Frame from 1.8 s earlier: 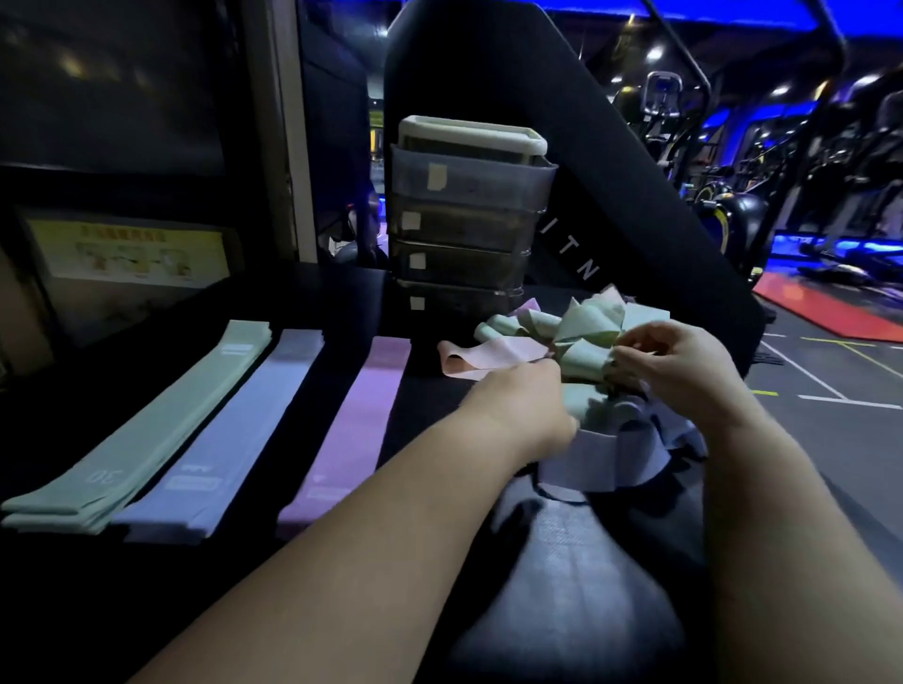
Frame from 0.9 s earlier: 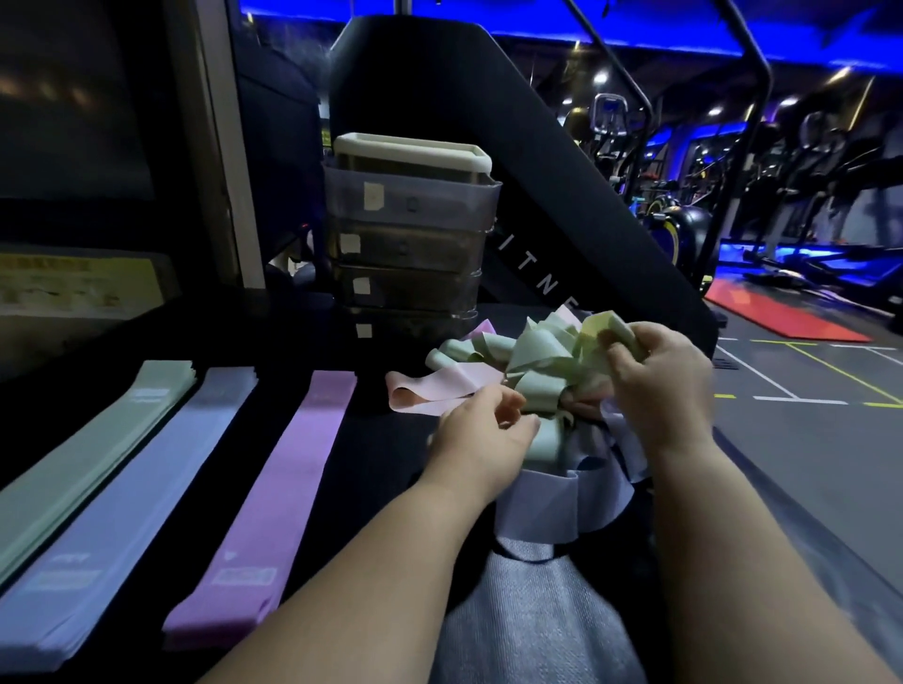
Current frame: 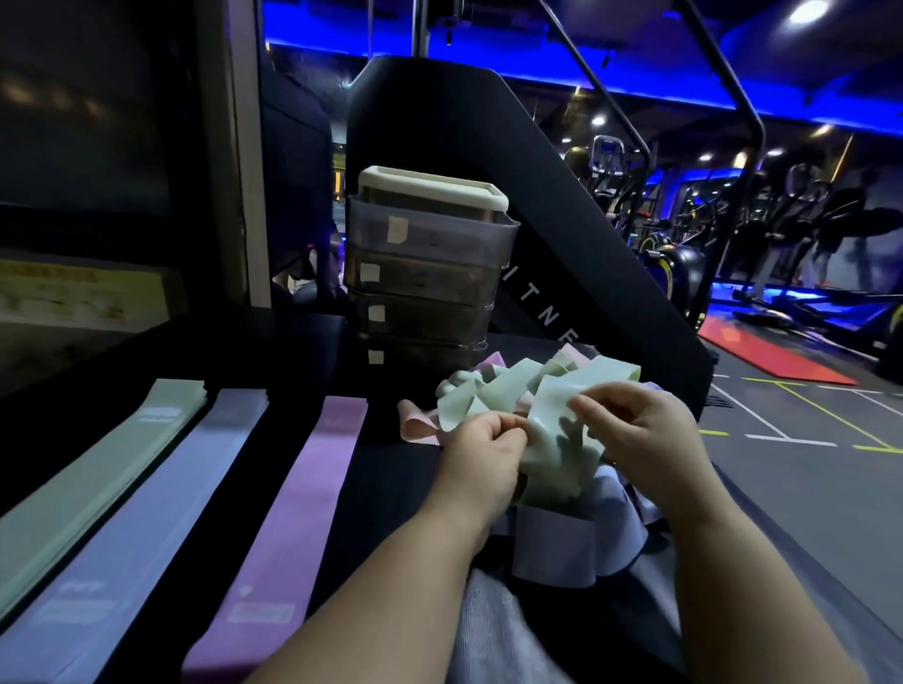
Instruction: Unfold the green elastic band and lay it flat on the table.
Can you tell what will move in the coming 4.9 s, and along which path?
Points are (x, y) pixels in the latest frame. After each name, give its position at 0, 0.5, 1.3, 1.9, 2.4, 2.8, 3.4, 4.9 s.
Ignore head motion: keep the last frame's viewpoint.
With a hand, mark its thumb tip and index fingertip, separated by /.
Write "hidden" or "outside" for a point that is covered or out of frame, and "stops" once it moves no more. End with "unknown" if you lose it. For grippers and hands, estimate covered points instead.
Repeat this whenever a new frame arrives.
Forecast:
green elastic band: (564, 423) (583, 435) (531, 463) (554, 451) (549, 451) (544, 430) (533, 411) (563, 405)
left hand: (515, 434)/(539, 437) (540, 444)/(552, 436) (512, 388)/(520, 384) (537, 403)/(523, 410) (539, 392)/(484, 385) (578, 423)/(552, 424) (516, 384)/(521, 395) (567, 374)/(548, 385)
right hand: (572, 396)/(572, 413) (600, 365)/(584, 386) (549, 420)/(547, 380) (545, 406)/(539, 391) (564, 399)/(538, 391) (562, 400)/(561, 365) (548, 371)/(533, 386) (555, 383)/(543, 375)

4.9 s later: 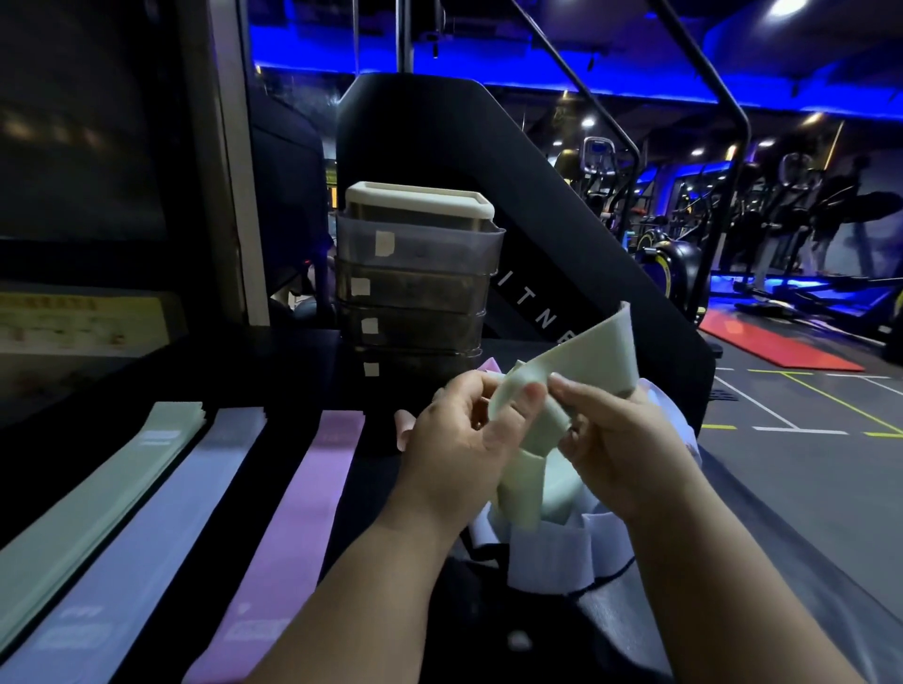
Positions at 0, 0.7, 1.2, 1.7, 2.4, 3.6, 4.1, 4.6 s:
green elastic band: (547, 409) (537, 453) (532, 449) (516, 433) (558, 426) (552, 457) (549, 416) (467, 455)
left hand: (547, 379)/(533, 389) (539, 517)/(512, 447) (503, 504)/(500, 502) (475, 459)/(481, 446) (500, 493)/(486, 497) (490, 522)/(476, 470) (440, 439)/(435, 447) (334, 490)/(330, 507)
right hand: (538, 387)/(530, 380) (550, 392)/(539, 378) (551, 383)/(561, 359) (560, 381)/(577, 370) (609, 369)/(636, 373) (638, 377)/(648, 390) (624, 392)/(633, 384) (571, 401)/(580, 371)

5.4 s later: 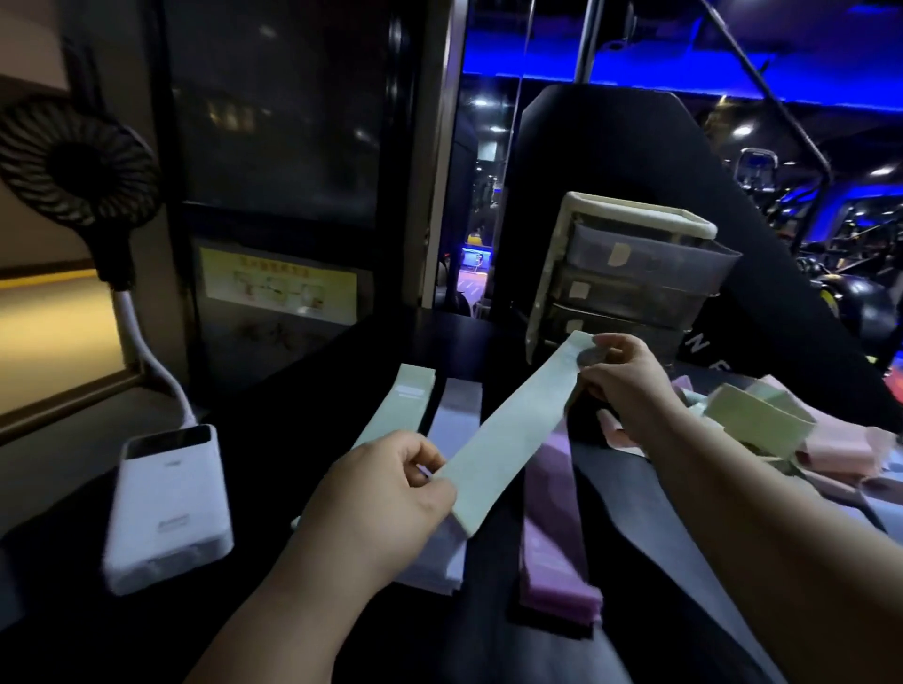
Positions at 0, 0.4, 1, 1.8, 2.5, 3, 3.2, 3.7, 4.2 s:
green elastic band: (515, 430) (425, 422) (373, 446) (377, 458) (376, 445) stops
left hand: (450, 471)/(444, 478) (354, 458)/(338, 459) (314, 475)/(299, 483) (311, 466)/(301, 464) (362, 435)/(332, 444) (620, 455)/(594, 445) (698, 479)/(672, 450) (761, 487)/(736, 476) (776, 481)/(749, 485)
right hand: (582, 373)/(590, 339) (470, 366)/(481, 336) (416, 381)/(422, 355) (413, 391)/(422, 368) (442, 374)/(445, 360) (609, 410)/(605, 399) (706, 419)/(710, 412) (810, 447)/(814, 444) (764, 449)/(772, 425)

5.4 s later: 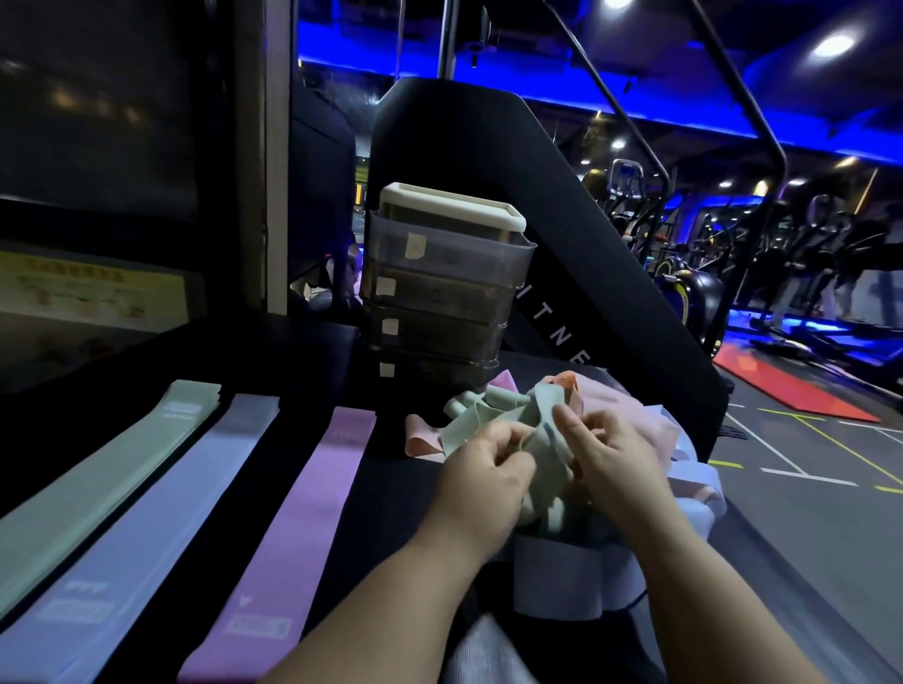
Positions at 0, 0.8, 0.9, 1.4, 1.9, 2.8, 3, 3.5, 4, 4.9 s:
green elastic band: (546, 448) (551, 476) (555, 479) (546, 472) (554, 488) (544, 486) (550, 477) (550, 464) (553, 459) (575, 435)
left hand: (526, 457)/(550, 447) (567, 443)/(525, 417) (551, 447)/(524, 425) (511, 450)/(494, 418) (504, 452)/(507, 489) (497, 470)/(489, 450) (486, 481)/(520, 421) (483, 455)/(490, 409) (474, 434)/(476, 427) (488, 374)/(478, 370)
right hand: (553, 403)/(567, 436) (542, 408)/(521, 413) (546, 422)/(520, 415) (583, 410)/(572, 413) (590, 453)/(581, 399) (589, 422)/(605, 385) (594, 409)/(600, 392) (614, 396)/(618, 390) (671, 383)/(666, 385) (749, 376)/(739, 378)

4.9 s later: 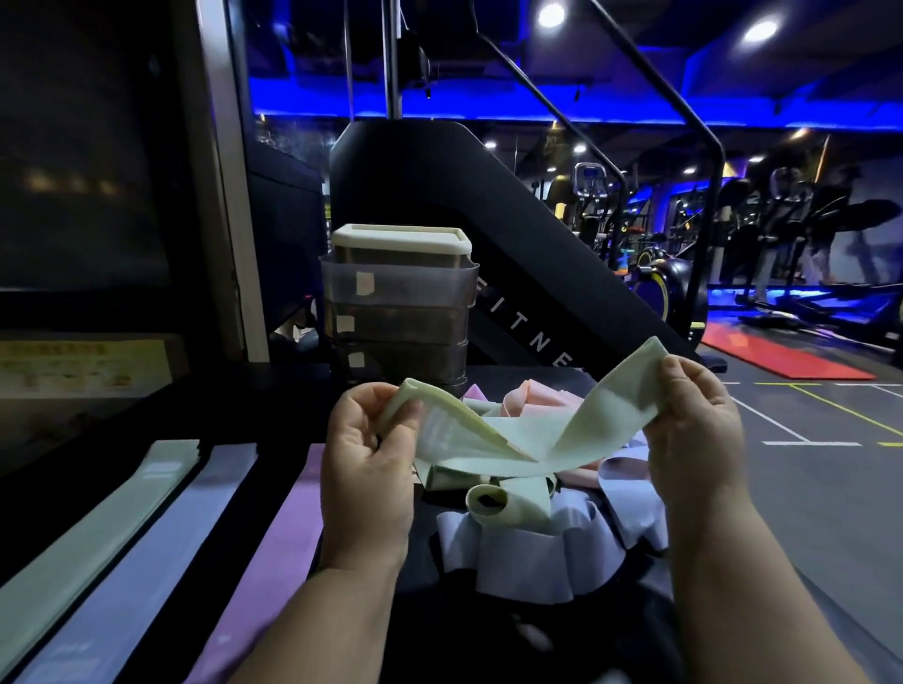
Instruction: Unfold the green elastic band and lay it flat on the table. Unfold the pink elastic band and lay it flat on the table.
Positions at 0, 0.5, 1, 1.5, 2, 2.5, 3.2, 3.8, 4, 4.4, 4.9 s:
green elastic band: (529, 437) (491, 457) (411, 498) (326, 521) (145, 504) (70, 531) (69, 567) (67, 574) (77, 551) stops
left hand: (420, 394)/(407, 392) (369, 473)/(352, 469) (271, 563)/(260, 544) (152, 578)/(110, 592) outside outside outside outside outside outside (311, 483)/(302, 484)
right hand: (668, 360)/(657, 364) (630, 370)/(619, 375) (560, 387)/(553, 393) (473, 388)/(462, 387) (302, 387)/(296, 357) (195, 410)/(180, 407) (185, 445)/(175, 443) (169, 456)/(163, 456) (167, 461)/(174, 449) (250, 452)/(253, 449) (410, 439)/(410, 430)

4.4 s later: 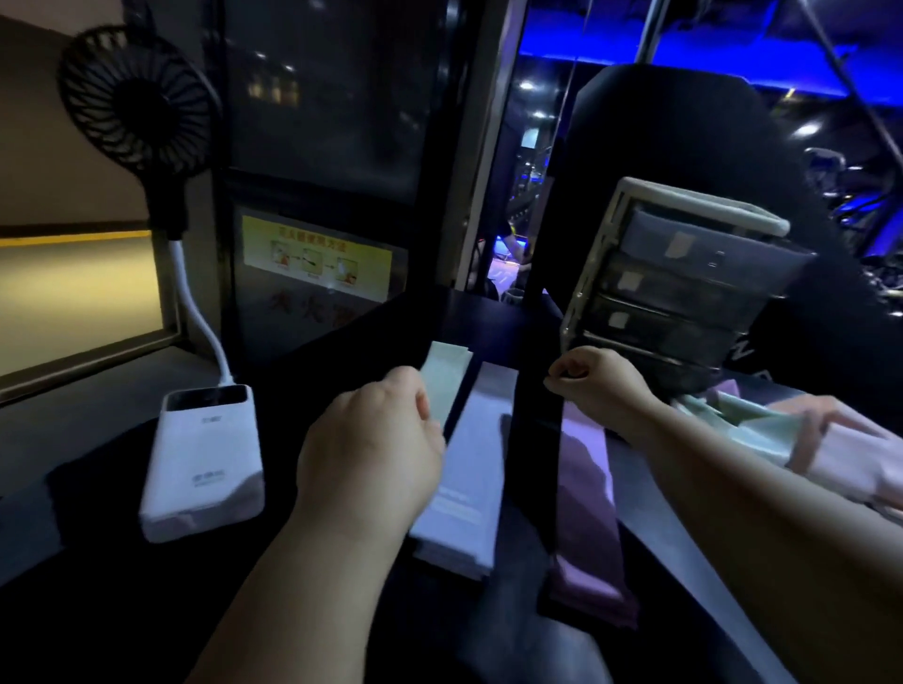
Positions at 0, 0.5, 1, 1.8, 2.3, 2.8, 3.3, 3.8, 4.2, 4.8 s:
pink elastic band: (840, 444) (840, 444) (840, 444) (850, 447) (843, 443) (870, 438) (878, 456) (854, 476) (894, 472) (884, 480)
left hand: (435, 396)/(420, 399) (690, 439)/(674, 435) (850, 476)/(827, 461) (832, 489)/(802, 466) (828, 489)/(795, 462) (856, 452)/(847, 438) (879, 388)/(884, 407) (809, 414)/(787, 398) outside outside/(901, 427)
right hand: (548, 382)/(549, 380) (725, 422)/(727, 414) (892, 469)/(888, 447) (831, 467)/(859, 462) (837, 461)/(841, 465) (894, 443)/(889, 452) outside/(887, 433) outside outside/(902, 406) outside/(880, 439)

